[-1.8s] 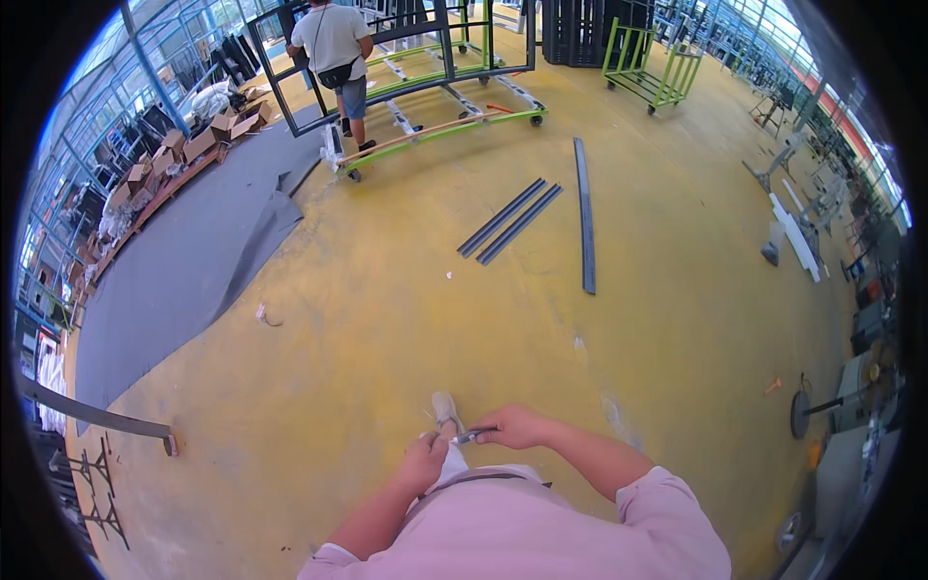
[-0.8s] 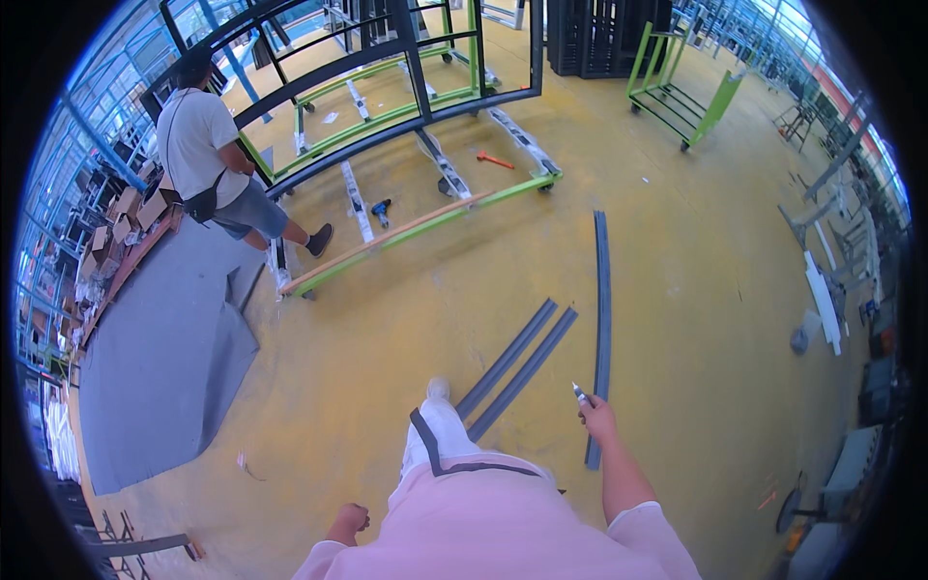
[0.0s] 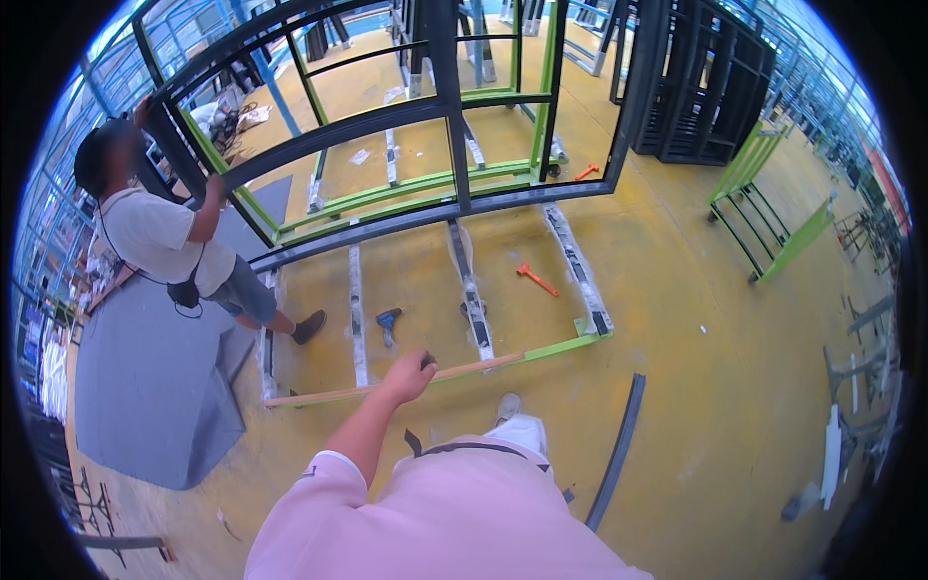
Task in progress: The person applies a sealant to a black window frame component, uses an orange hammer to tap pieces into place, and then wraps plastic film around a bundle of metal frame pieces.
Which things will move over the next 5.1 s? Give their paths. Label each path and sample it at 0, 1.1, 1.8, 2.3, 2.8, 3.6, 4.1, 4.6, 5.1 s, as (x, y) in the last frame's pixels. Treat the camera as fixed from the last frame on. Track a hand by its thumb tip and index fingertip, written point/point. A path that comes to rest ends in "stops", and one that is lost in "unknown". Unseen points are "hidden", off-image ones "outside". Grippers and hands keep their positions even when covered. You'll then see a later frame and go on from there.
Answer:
gray sealant tube: hidden (445, 97) outside outside outside outside outside outside outside
left hand: (437, 362)/(432, 360) (323, 101)/(325, 104) outside stops
right hand: (556, 520)/(558, 520) (446, 95)/(446, 96) outside outside outside outside outside outside outside

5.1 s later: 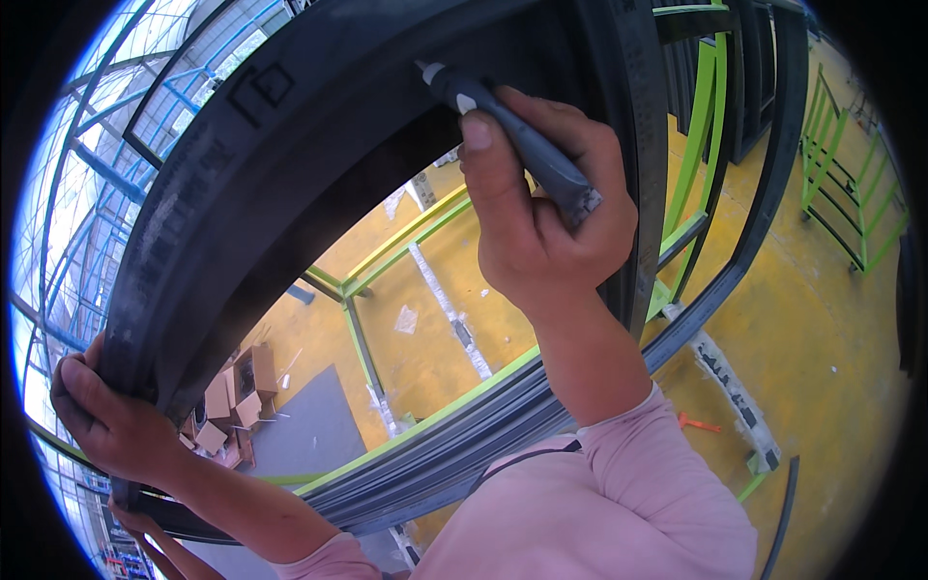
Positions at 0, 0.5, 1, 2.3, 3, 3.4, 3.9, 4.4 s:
gray sealant tube: (516, 135) (512, 130) (508, 162) (517, 141) (530, 130) (588, 154) (519, 131) (495, 149)
left hand: (69, 366)/(80, 348) (65, 364)/(73, 348) (60, 376)/(59, 364) (66, 363)/(64, 356) (67, 362)/(68, 351) (64, 363)/(72, 346) (74, 354)/(79, 335) (88, 346)/(83, 330)
right hand: (466, 129)/(504, 101) (456, 130)/(496, 102) (429, 151)/(473, 124) (456, 142)/(509, 107) (466, 135)/(511, 104) (527, 159)/(591, 124) (500, 142)/(538, 93) (488, 83)/(524, 33)

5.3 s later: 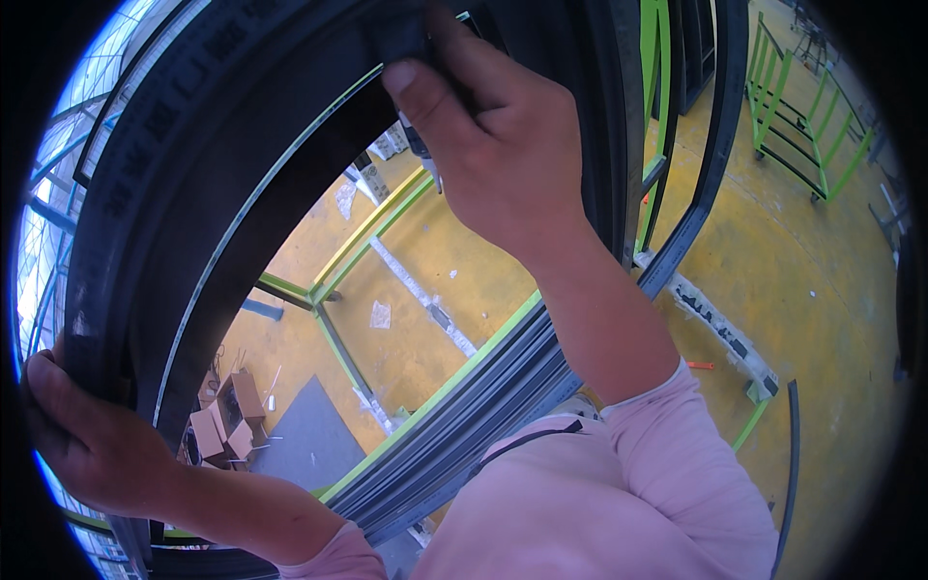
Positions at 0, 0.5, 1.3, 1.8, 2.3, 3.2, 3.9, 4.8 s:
gray sealant tube: (410, 109) (438, 91) (466, 86) (453, 79) (433, 12) (338, 103) (417, 30) (463, 3)
left hand: (52, 358)/(40, 367) (47, 358)/(31, 370) (41, 372)/(35, 372) (36, 375)/(33, 373) unknown
right hand: (414, 53)/(440, 4) (442, 28)/outside (472, 19)/outside (456, 12)/outside (434, 24)/outside (363, 141)/(363, 91) (412, 66)/(438, 49) (483, 27)/(496, 11)

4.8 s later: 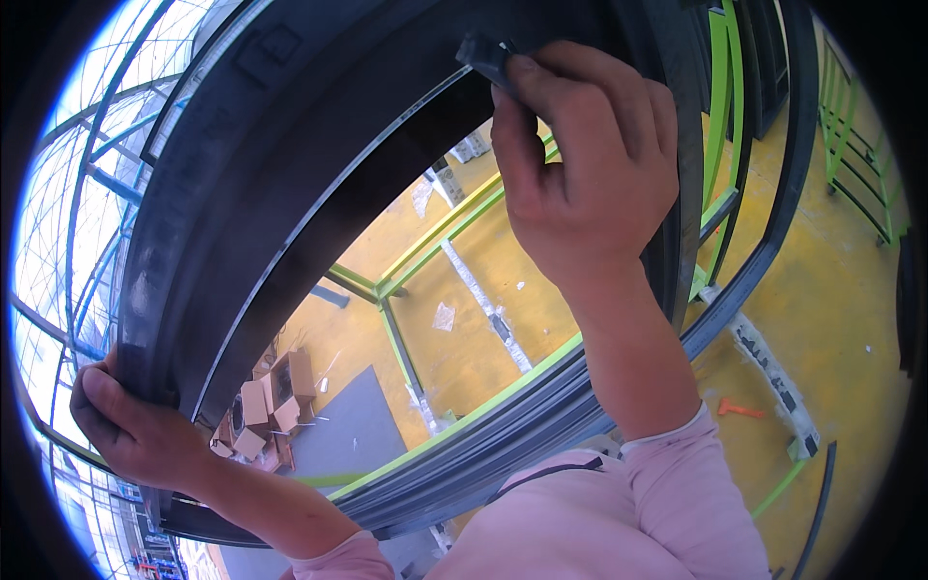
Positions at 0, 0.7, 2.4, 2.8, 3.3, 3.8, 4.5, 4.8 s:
gray sealant tube: (489, 62) (473, 59) (528, 104) (523, 112) (512, 107) (476, 187) (473, 141) hidden
left hand: (88, 373)/(96, 359) (105, 359)/(111, 336) (110, 361)/(111, 346) (111, 359)/(108, 345) (114, 356)/(109, 341) (116, 356)/(113, 340) (119, 353)/(116, 333) (121, 349)/(121, 331)
right hand: (514, 85)/(520, 73) (518, 78)/(505, 69) (525, 67)/(546, 38) (525, 71)/(541, 50) (505, 90)/(529, 55) (497, 196)/(483, 145) (504, 160)/(487, 60) (495, 231)/(448, 175)

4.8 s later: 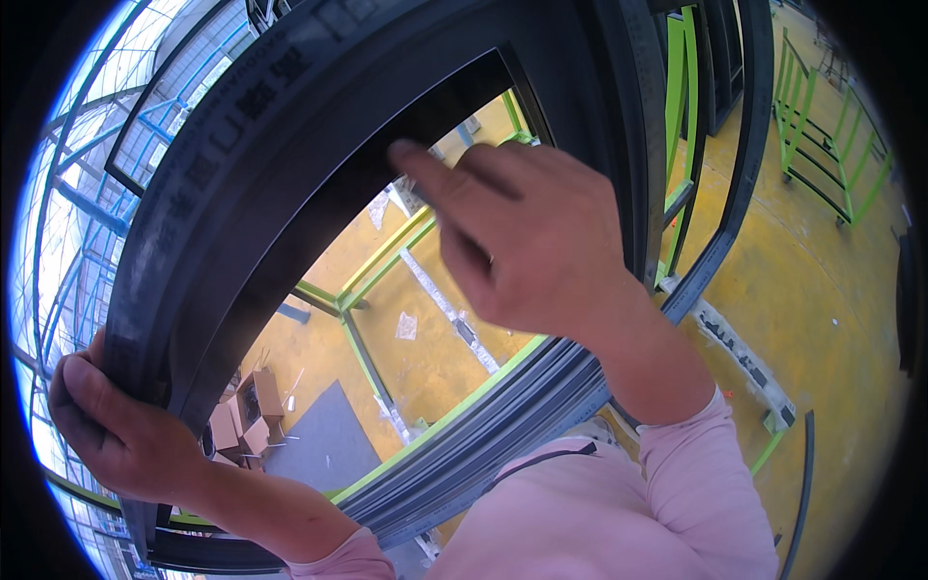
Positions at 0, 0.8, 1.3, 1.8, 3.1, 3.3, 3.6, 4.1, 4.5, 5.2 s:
gray sealant tube: hidden hidden (501, 409) (502, 412) outside outside outside outside outside outside
left hand: (74, 364)/(75, 345) (76, 369)/(75, 351) (88, 479)/(85, 409) (481, 462)/(484, 459) outside outside outside outside outside outside
right hand: (463, 212)/(415, 153) (392, 232)/(358, 163) (508, 419)/(488, 394) (501, 413)/(491, 402) outside outside outside outside outside (744, 568)/(744, 562)

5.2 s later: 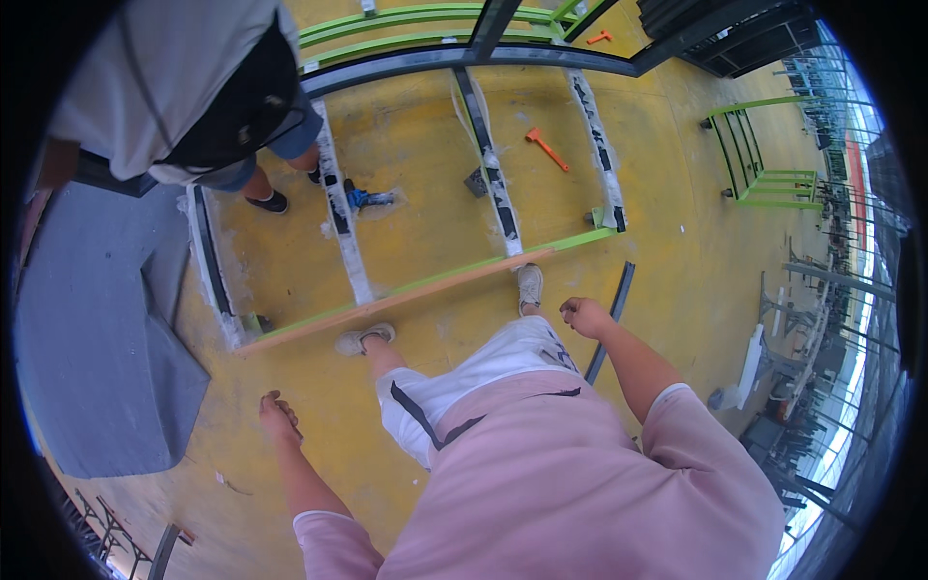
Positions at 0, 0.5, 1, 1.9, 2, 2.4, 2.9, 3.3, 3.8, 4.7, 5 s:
orange hammer: (547, 148) (547, 148) (534, 155) (468, 350) (423, 372) (310, 426) (196, 369) (77, 295) (42, 180) (64, 124) hidden
left hand: (275, 397)/(282, 392) (464, 406)/(465, 412) (499, 363)/(497, 372) (484, 460)/(485, 460) (472, 469)/(475, 467) (331, 542)/(334, 533) (191, 488)/(193, 480) (78, 341)/(82, 335) unknown
right hand: (562, 315)/(559, 311) (586, 243)/(583, 240) (548, 171)/(552, 164) (491, 338)/(492, 320) (453, 353)/(457, 333) (342, 401)/(355, 392) (229, 364)/(238, 365) (104, 306)/(116, 298) (59, 194)/(68, 189) (77, 133)/(80, 130) (73, 140)/(76, 141)

